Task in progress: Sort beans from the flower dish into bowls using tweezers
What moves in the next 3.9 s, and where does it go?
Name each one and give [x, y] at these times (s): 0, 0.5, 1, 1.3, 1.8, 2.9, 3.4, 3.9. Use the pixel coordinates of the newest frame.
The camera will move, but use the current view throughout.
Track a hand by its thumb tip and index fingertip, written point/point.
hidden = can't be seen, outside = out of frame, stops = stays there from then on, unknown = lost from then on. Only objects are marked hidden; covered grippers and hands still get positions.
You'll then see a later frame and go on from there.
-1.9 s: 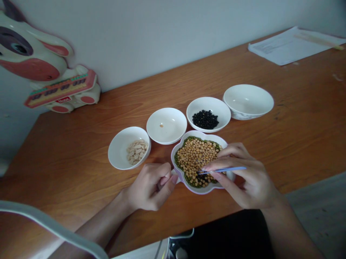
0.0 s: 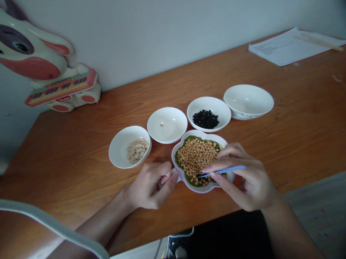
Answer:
blue tweezers: [222, 171] [222, 172] [248, 156] [249, 130] [228, 169] [223, 173] [223, 173] [224, 170]
right hand: [215, 173]/[207, 172] [214, 173]/[207, 171] [229, 156]/[225, 148] [234, 134]/[233, 122] [219, 170]/[212, 169] [216, 175]/[209, 174] [216, 176]/[209, 175] [216, 173]/[209, 171]

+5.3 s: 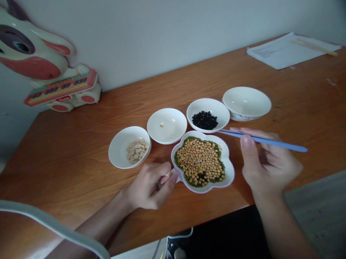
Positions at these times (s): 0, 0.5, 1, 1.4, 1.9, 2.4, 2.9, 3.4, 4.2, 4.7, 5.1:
blue tweezers: [261, 140] [225, 170] [222, 170] [222, 170] [267, 148] [246, 154] [226, 173] stops
right hand: [243, 145]/[247, 129] [219, 172]/[210, 169] [214, 172]/[207, 170] [213, 172]/[206, 170] [237, 145]/[238, 135] [224, 156]/[219, 148] [217, 175]/[207, 173] [217, 174]/[208, 174] [216, 177]/[206, 176] stops

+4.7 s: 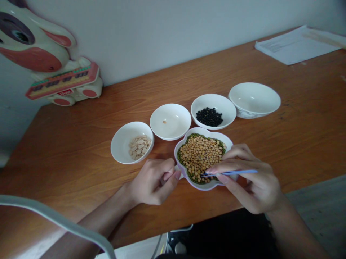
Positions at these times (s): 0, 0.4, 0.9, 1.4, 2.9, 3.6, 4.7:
blue tweezers: [230, 173] [230, 173] [239, 170] [235, 173] [234, 173] [231, 170] [270, 144]
right hand: [220, 172]/[212, 172] [220, 174]/[213, 172] [226, 170]/[218, 167] [226, 175]/[218, 173] [224, 174]/[216, 171] [220, 170]/[211, 165] [240, 144]/[239, 132]

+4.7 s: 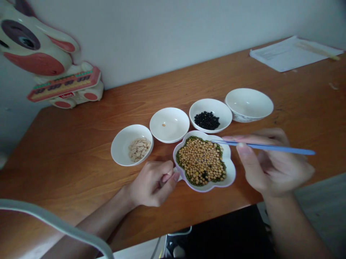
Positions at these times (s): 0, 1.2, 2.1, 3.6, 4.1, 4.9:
blue tweezers: [262, 147] [237, 169] [254, 124] [232, 172] [234, 171] [243, 168]
right hand: [235, 147]/[233, 136] [228, 167]/[221, 163] [237, 128]/[234, 117] [222, 171]/[216, 168] [224, 170]/[216, 167] [229, 168]/[222, 164]

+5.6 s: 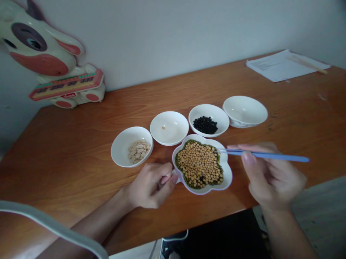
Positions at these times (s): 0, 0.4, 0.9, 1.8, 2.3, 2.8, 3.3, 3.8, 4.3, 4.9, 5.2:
blue tweezers: [262, 155] [232, 178] [228, 178] [229, 179] [229, 178] [228, 178] [250, 167] [261, 151] [237, 181] [235, 181] [234, 181]
right hand: [240, 158]/[239, 146] [223, 179]/[216, 174] [220, 178]/[212, 174] [221, 178]/[213, 174] [221, 178]/[213, 174] [220, 177]/[212, 174] [232, 164]/[226, 158] [239, 154]/[236, 144] [226, 179]/[219, 174] [225, 178]/[217, 173] [224, 179]/[216, 174]

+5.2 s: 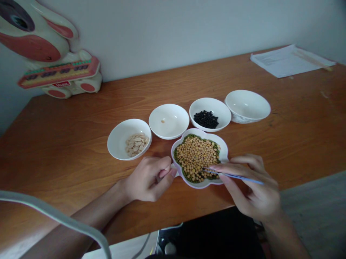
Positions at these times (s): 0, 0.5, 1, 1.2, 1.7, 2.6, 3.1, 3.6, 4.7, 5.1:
blue tweezers: [234, 176] [238, 176] [263, 122] [265, 138] [231, 171] [229, 173] [286, 127] [237, 168] [253, 160] [266, 115]
black bean: hidden hidden hidden hidden hidden [200, 173] [229, 115] hidden hidden hidden
right hand: [223, 174]/[216, 168] [225, 172]/[219, 167] [244, 128]/[244, 116] [243, 141]/[242, 130] [221, 173]/[214, 167] [220, 174]/[213, 170] [253, 127]/[253, 115] [226, 171]/[219, 166] [234, 159]/[231, 152] [252, 116]/[250, 105]

